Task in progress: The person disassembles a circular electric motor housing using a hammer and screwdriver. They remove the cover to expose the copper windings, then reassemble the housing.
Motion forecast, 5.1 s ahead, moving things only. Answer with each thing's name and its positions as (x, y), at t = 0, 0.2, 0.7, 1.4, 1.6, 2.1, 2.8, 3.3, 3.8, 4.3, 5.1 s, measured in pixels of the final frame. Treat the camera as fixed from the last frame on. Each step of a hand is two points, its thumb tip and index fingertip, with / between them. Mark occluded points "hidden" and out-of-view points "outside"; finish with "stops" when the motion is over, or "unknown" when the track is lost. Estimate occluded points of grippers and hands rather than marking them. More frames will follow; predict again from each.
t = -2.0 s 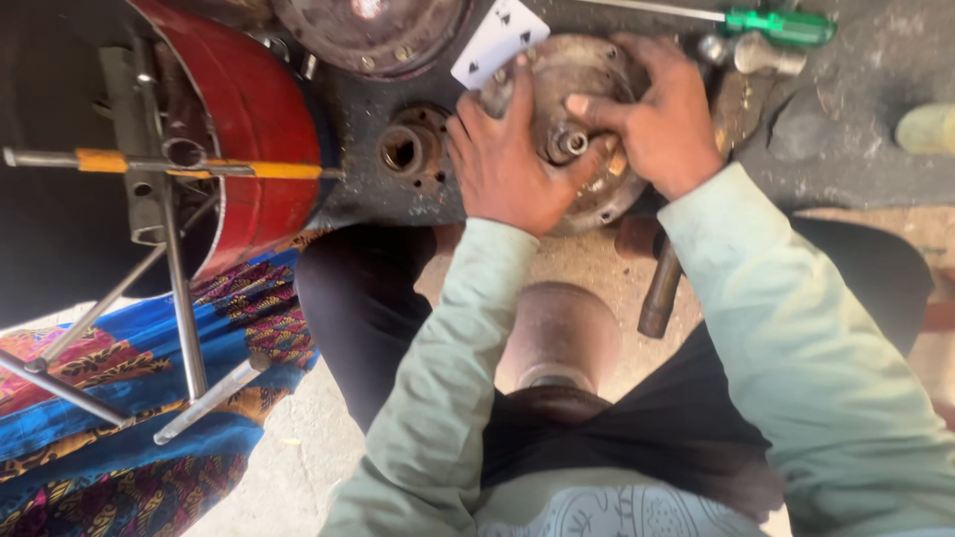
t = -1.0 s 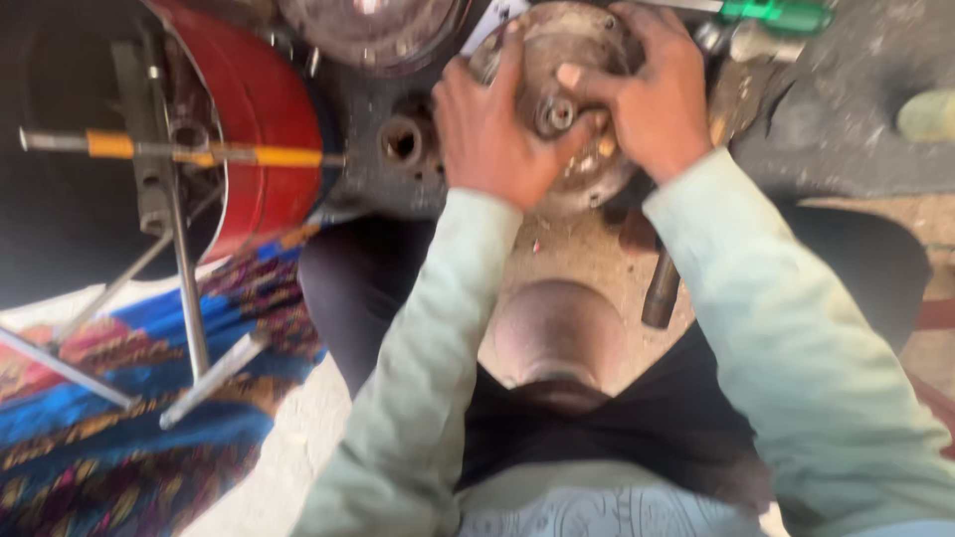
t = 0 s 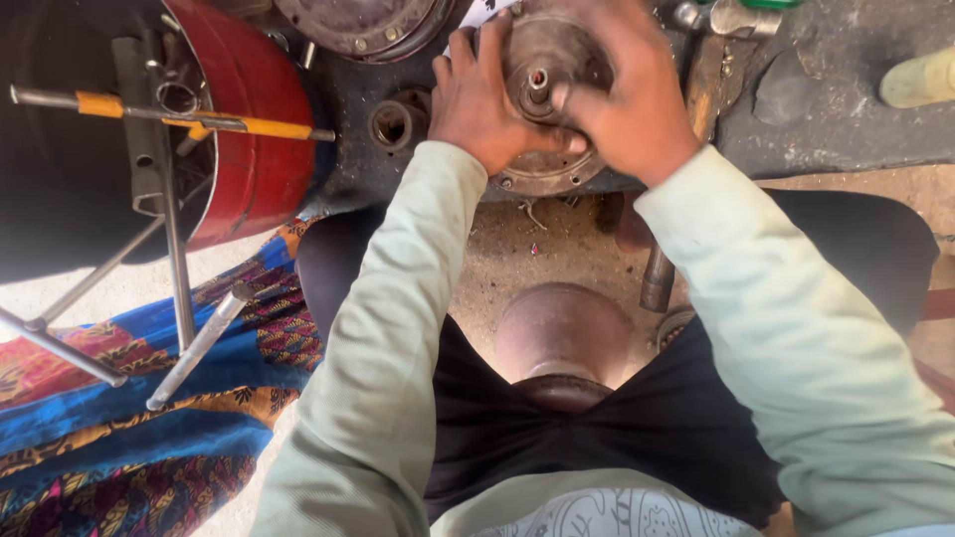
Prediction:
round brown motor cover with orange label: (543, 92) (544, 101) (551, 95) (554, 94) (554, 96) (555, 97) (554, 97) (550, 95) (556, 96) (569, 89) (425, 69)
copper-wound stator with shaft: (537, 82) (534, 89) (536, 85) hidden hidden hidden hidden (547, 90) (550, 94) (526, 101) hidden
wooden-handled ball-peen hammer: (697, 127) (697, 127) (697, 127) (697, 127) (697, 127) (697, 127) (697, 127) (697, 127) (697, 127) (697, 127) (741, 149)
left hand: (581, 151)/outside (558, 137)/(508, 2) (555, 132)/(504, 5) (557, 154)/(512, 2) (542, 120)/outside (544, 117)/(515, 8) (569, 144)/(524, 9) (582, 161)/(507, 11) (606, 102)/outside (590, 82)/outside (476, 38)/(556, 6)
right hand: (550, 96)/(538, 15) (535, 100)/(510, 73) (530, 93)/(525, 75) (464, 87)/(525, 112) (458, 80)/(518, 114) (452, 60)/(506, 102) (472, 80)/(512, 96) (583, 83)/(614, 24) (582, 91)/(610, 25) (611, 77)/outside (730, 144)/(717, 144)

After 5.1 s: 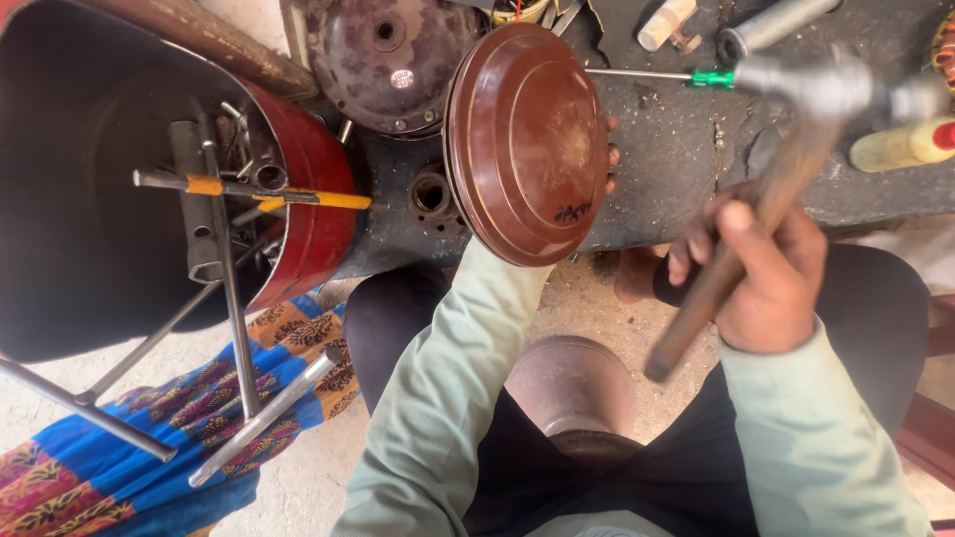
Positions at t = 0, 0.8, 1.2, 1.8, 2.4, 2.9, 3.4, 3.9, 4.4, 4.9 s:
round brown motor cover with orange label: (460, 149) (503, 148) (498, 142) (525, 149) (571, 171) stops
brown motor housing with silver rim: (531, 145) (551, 145) (546, 139) (566, 146) hidden hidden hidden hidden hidden hidden
copper-wound stator with shaft: hidden hidden (464, 153) (476, 157) (568, 166) (576, 168) stops
wooden-handled ball-peen hammer: (754, 216) (664, 256) (658, 260) (668, 263) (750, 231) (672, 245) (673, 234) (664, 236) stops
left hand: (508, 124)/(575, 98) (517, 119)/(559, 93) (509, 120)/(545, 92) (510, 124)/(555, 100) (599, 153)/(528, 93) (597, 236)/(517, 105) (598, 234)/(521, 109) (606, 229)/(511, 116) (594, 236)/(522, 110) (593, 224)/(541, 115)
right hand: (739, 211)/(724, 210) (668, 199)/(651, 206) (661, 208)/(644, 213) (670, 209)/(647, 222) (755, 173)/(740, 186) (636, 221)/(640, 201) (664, 197)/(678, 159) (648, 207)/(653, 182) (638, 210)/(654, 181) (638, 211)/(654, 176)

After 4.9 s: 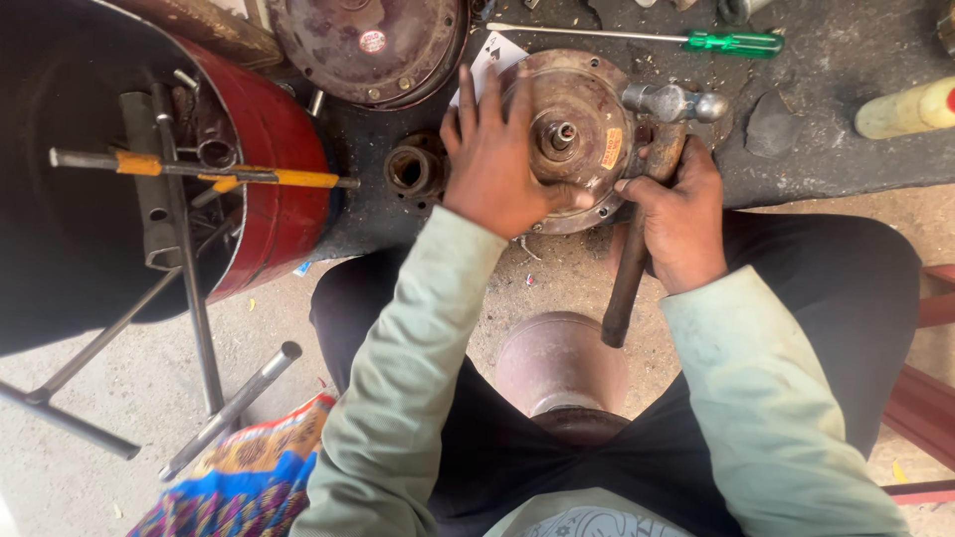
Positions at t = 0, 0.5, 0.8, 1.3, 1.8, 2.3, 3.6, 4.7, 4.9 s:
round brown motor cover with orange label: (561, 140) (561, 140) (563, 139) (560, 139) (560, 138) (562, 142) (558, 160) stops
copper-wound stator with shaft: (564, 134) (566, 132) (567, 126) (560, 128) (559, 126) (565, 135) (557, 165) (558, 155) (558, 155)
wooden-handled ball-peen hammer: (648, 209) (645, 211) (644, 209) (670, 229) (704, 163) (647, 248) (656, 182) stops
left hand: (581, 198)/(526, 78) (554, 152)/(562, 117) (584, 159)/(567, 112) (584, 217)/(527, 67) (569, 212)/(539, 63) (570, 215)/(544, 66) (566, 150)/(525, 113) (517, 199)/(477, 163) (493, 182)/(465, 152)
right hand: (628, 184)/(646, 145) (629, 181)/(647, 145) (628, 182)/(647, 150) (636, 164)/(648, 161) (641, 126)/(669, 90) (601, 191)/(627, 157) (665, 141)/(671, 88) (620, 155)/(638, 113) (623, 146)/(648, 89)

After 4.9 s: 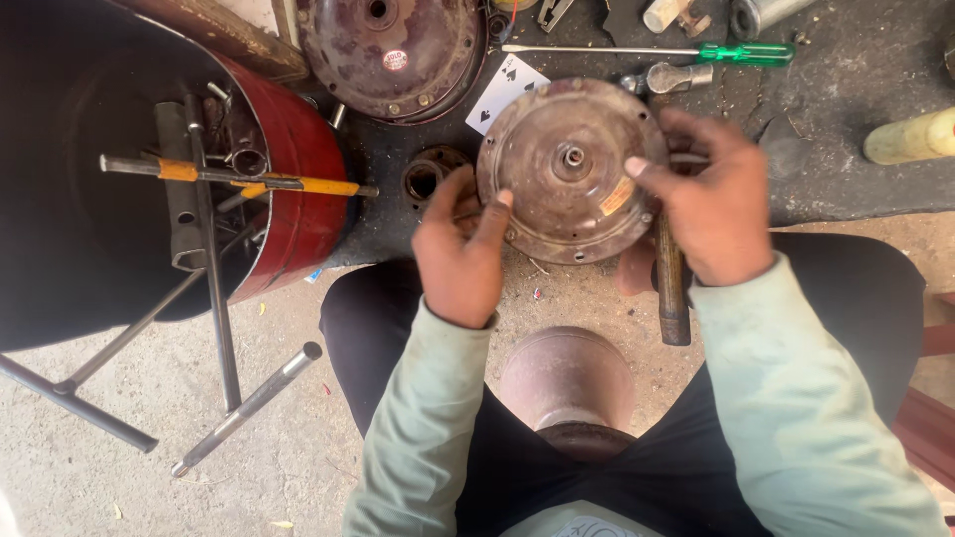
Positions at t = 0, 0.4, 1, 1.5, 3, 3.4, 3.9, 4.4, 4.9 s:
round brown motor cover with orange label: (571, 170) (789, 79) (788, 24) stops
copper-wound stator with shaft: (573, 157) (573, 157) (573, 157) (563, 176) stops
brass-coloured metal rotor ring: hidden (568, 177) (568, 177) (568, 177) (563, 170) (566, 159) (741, 75) (592, 155) (568, 166)
left hand: (506, 196)/(480, 167) (483, 163)/(471, 124) (527, 222)/(480, 189) (513, 205)/(506, 203) (561, 256)/(513, 115) (577, 259)/(489, 94) (543, 230)/(488, 76) (515, 177)/(505, 168) (498, 179)/(491, 184)
right hand: (635, 165)/(660, 111) (941, 61)/(932, 28) (767, 99)/(796, 71) (581, 172)/(558, 151) (580, 254)/(597, 118) (582, 252)/(623, 101) outside/(783, 222) (705, 105)/(641, 151) (630, 156)/(643, 116)

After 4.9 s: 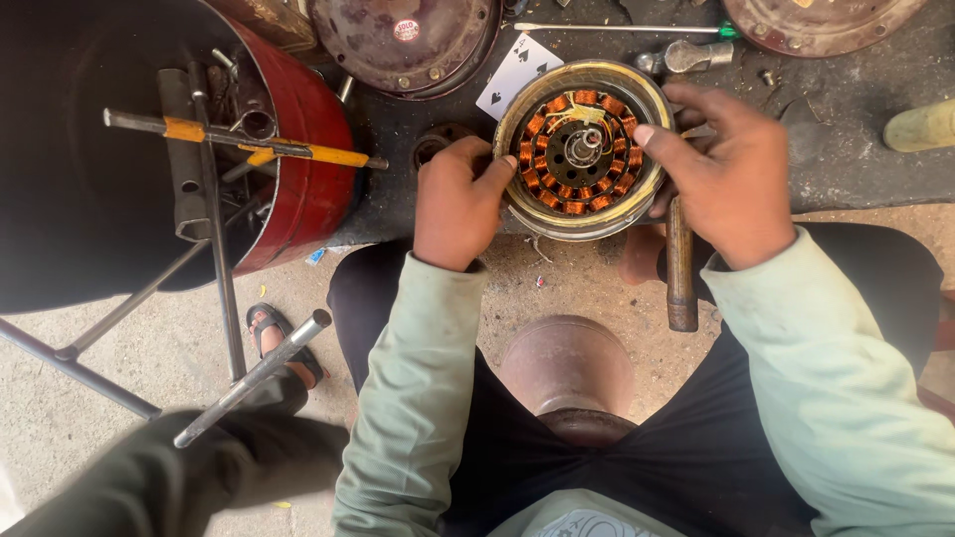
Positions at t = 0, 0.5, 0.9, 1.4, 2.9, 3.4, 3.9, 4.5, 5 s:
left hand: (510, 158)/(502, 164) (521, 161)/(506, 159) (519, 167)/(502, 168) (524, 171)/(506, 163) (531, 190)/(502, 176) (520, 179)/(519, 170) stops
right hand: (647, 137)/(662, 95) (653, 135)/(665, 98) (645, 141)/(657, 105) (645, 139)/(656, 104) (634, 155)/(648, 96) (586, 147)/(586, 118) (580, 156)/(578, 119) (571, 158)/(576, 115) (561, 155)/(609, 119)

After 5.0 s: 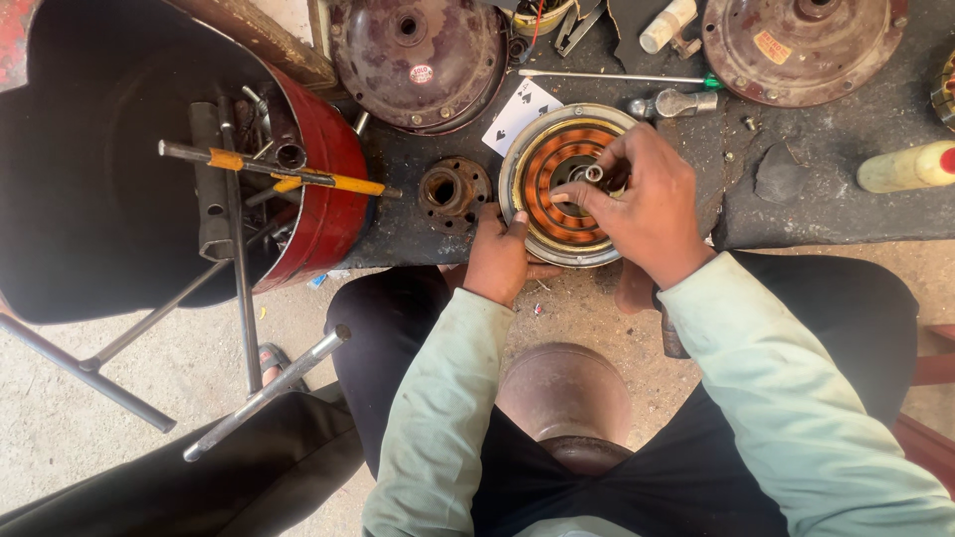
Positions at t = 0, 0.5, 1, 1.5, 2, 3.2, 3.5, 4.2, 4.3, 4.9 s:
round brown motor cover with orange label: (804, 28) (804, 28) (804, 28) (804, 28) (804, 28) (813, 14) (805, 18) (666, 134) (614, 164) (588, 171)
brown motor housing with silver rim: (580, 185) (582, 186) (582, 184) (581, 185) (581, 185) (582, 186) (583, 184) (566, 244) stops
copper-wound stator with shaft: (580, 185) (580, 185) (579, 185) (581, 185) (581, 185) (581, 184) (581, 184) (555, 211) hidden hidden
brass-coloured metal rotor ring: (580, 185) (580, 184) (580, 184) (581, 185) (581, 185) (581, 186) (581, 184) (562, 219) hidden hidden
left hand: (521, 211)/(520, 201) (521, 213)/(517, 203) (520, 206)/(521, 201) (519, 199)/(519, 209) (523, 190)/(504, 186) (518, 196)/(521, 199) (515, 194)/(493, 210) (502, 167)/(517, 155) (494, 163)/(502, 145) (527, 172)/(505, 164)
right hand: (561, 190)/(606, 159) (573, 189)/(583, 161) (581, 204)/(598, 140) (658, 167)/(666, 137) (648, 169)/(661, 136) (741, 79)/(835, 29) (846, 37)/(851, 36) (770, 158)/(755, 131) (721, 164)/(704, 141) (699, 158)/(695, 133)

